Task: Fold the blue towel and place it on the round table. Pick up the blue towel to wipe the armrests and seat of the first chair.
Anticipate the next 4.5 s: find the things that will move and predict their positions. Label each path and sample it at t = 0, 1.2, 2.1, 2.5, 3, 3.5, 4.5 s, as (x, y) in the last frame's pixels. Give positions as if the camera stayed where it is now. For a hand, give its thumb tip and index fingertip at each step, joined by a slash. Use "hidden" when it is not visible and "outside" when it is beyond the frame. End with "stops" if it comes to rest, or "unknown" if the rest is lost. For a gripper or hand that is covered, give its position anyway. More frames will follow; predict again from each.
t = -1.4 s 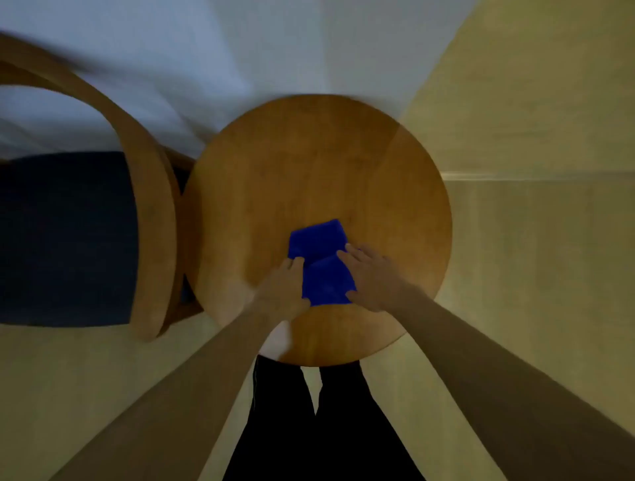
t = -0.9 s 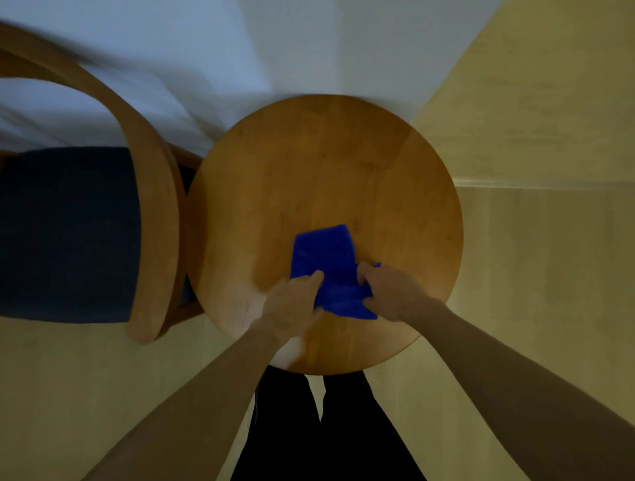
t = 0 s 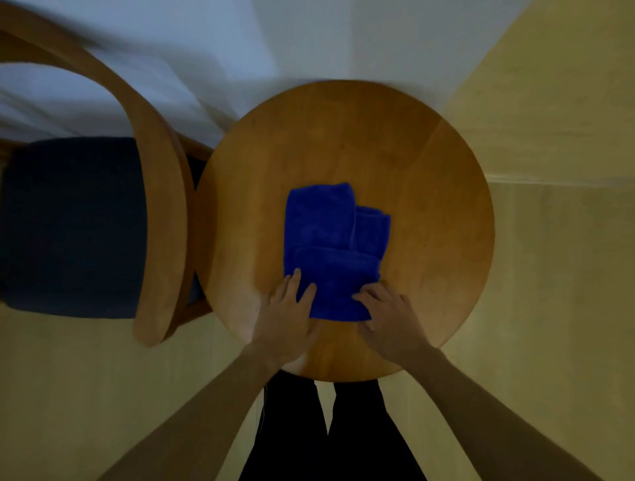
blue towel: (332, 251) (338, 232) (331, 287) (334, 257) (336, 247) (313, 277) outside
left hand: (321, 314)/(313, 280) (304, 209)/(320, 205) (288, 367)/(311, 360) (303, 252)/(314, 249) (316, 274)/(303, 257) (277, 280)/(267, 254) outside
right hand: (358, 316)/(351, 294) (386, 197)/(374, 204) (362, 375)/(343, 368) (368, 260)/(361, 259) (354, 279)/(384, 260) (343, 286)/(355, 271) outside

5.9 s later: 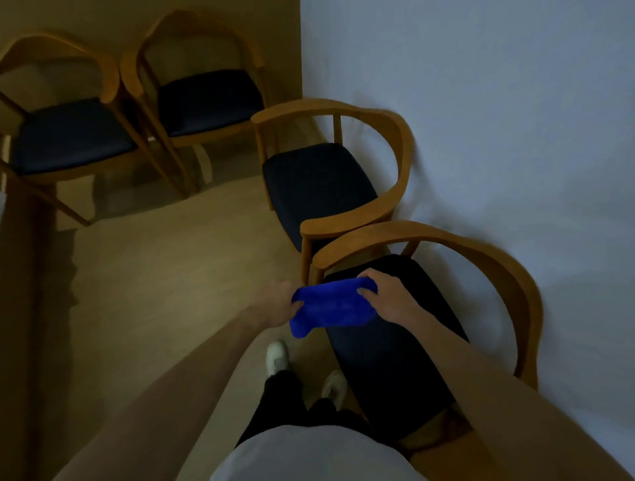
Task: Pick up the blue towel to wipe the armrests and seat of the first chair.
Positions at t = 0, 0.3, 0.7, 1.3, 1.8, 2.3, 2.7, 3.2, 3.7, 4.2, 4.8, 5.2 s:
blue towel: (332, 304) (334, 281) (335, 243) (334, 248) (377, 231) (335, 251) (333, 253) (344, 248) (346, 252) (381, 238) (407, 236) (350, 252)
left hand: (303, 298)/(303, 297) (307, 275)/(305, 275) (314, 241)/(311, 242) (300, 252)/(290, 254) (332, 246)/(321, 234) (318, 275)/(305, 254) (321, 278)/(302, 251) (334, 275)/(318, 251) (339, 278)/(317, 246) (355, 272)/(340, 235) (348, 276)/(333, 241) (322, 265)/(306, 248)
right hand: (357, 288)/(354, 283) (358, 268)/(356, 260) (357, 229)/(361, 219) (326, 279)/(308, 248) (368, 252)/(361, 227) (324, 277)/(309, 252) (325, 277)/(310, 250) (330, 272)/(320, 248) (339, 274)/(324, 247) (373, 261)/(365, 227) (392, 257)/(390, 225) (337, 274)/(323, 249)

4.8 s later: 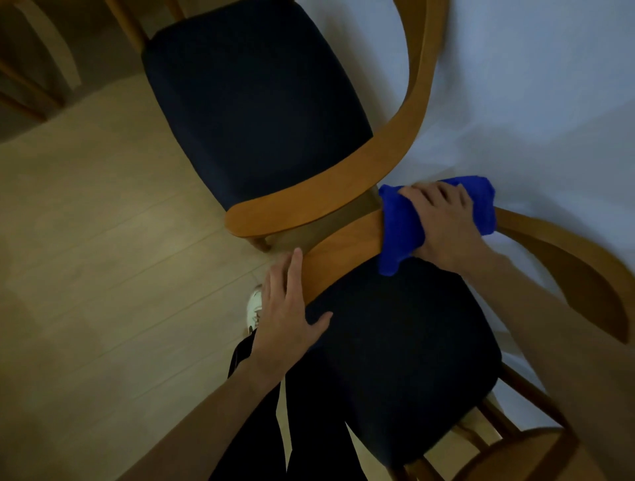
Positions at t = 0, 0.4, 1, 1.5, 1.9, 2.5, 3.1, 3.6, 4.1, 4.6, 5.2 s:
blue towel: (434, 216) (330, 259) (316, 269) (306, 284) (312, 278) (391, 228) (484, 221) (524, 237) (480, 265) (391, 259) (463, 270)
left hand: (331, 313)/(297, 248) (279, 318)/(244, 276) (248, 351)/(218, 317) (242, 359)/(211, 328) (246, 342)/(214, 308) (364, 278)/(344, 219) (426, 251)/(445, 192) (410, 253)/(435, 198) (364, 286)/(390, 233) (333, 304)/(345, 232) (388, 296)/(412, 227)
right hand: (404, 254)/(402, 192) (309, 304)/(278, 264) (301, 318)/(256, 291) (296, 339)/(270, 336) (304, 322)/(258, 292) (373, 267)/(353, 207) (450, 237)/(466, 187) (480, 236)/(507, 201) (436, 263)/(460, 229) (357, 281)/(365, 222) (431, 272)/(447, 233)

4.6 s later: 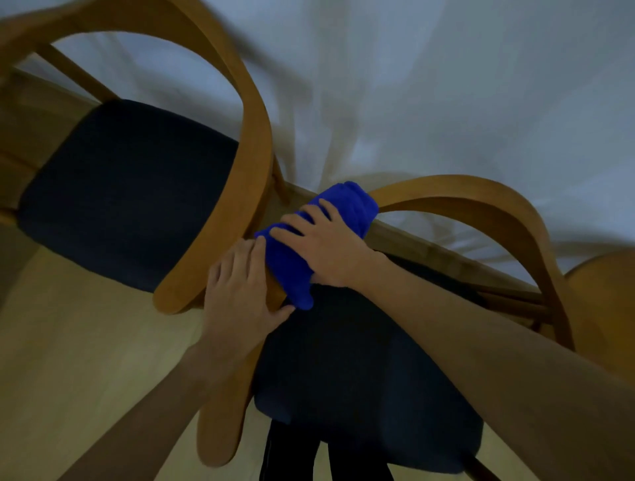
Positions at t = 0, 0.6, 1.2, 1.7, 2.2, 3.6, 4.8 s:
blue towel: (317, 238) (381, 204) (477, 203) (511, 227) (567, 314) outside outside
left hand: (294, 310)/(259, 244) (331, 269)/(305, 201) (442, 240)/(443, 169) (484, 260)/(503, 191) (543, 322)/(584, 268) outside outside
right hand: (305, 275)/(273, 225) (359, 224)/(346, 185) (447, 214)/(465, 166) (500, 231)/(527, 200) (551, 298)/(578, 278) outside outside

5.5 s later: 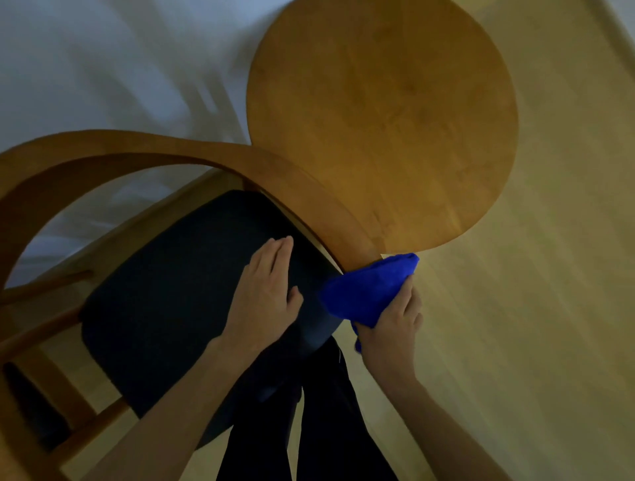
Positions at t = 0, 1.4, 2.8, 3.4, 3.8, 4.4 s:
blue towel: (369, 293) (331, 228) (371, 294) (359, 277) (294, 197) (121, 158)
left hand: (295, 288)/(288, 239) (258, 278)/(244, 231) (314, 313)/(321, 266) (271, 288)/(263, 240) (236, 262)/(212, 218) (139, 270)/(89, 245)
right hand: (358, 316)/(409, 277) (305, 245)/(342, 178) (349, 320)/(399, 270) (331, 288)/(382, 236) (268, 223)/(292, 147) (140, 180)/(81, 114)

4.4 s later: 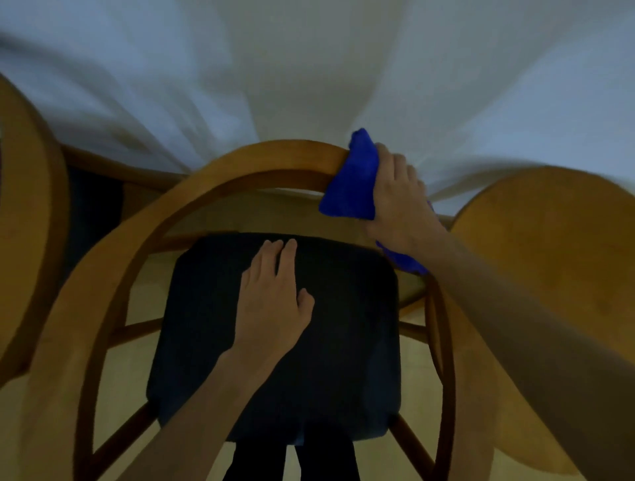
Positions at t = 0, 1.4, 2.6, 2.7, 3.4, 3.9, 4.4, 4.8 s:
blue towel: (369, 198) (84, 300) (70, 413) (67, 414) (86, 300) (217, 184) (312, 167) (402, 233)
left hand: (304, 289)/(290, 241) (88, 464)/outside outside outside (100, 435)/outside (134, 369)/(60, 321) (241, 289)/(197, 222) (301, 297)/(279, 229)
right hand: (364, 222)/(376, 151) (122, 353)/(20, 329) outside outside (109, 356)/(23, 316) (199, 210)/(159, 171) (295, 191)/(287, 124) (389, 243)/(419, 195)

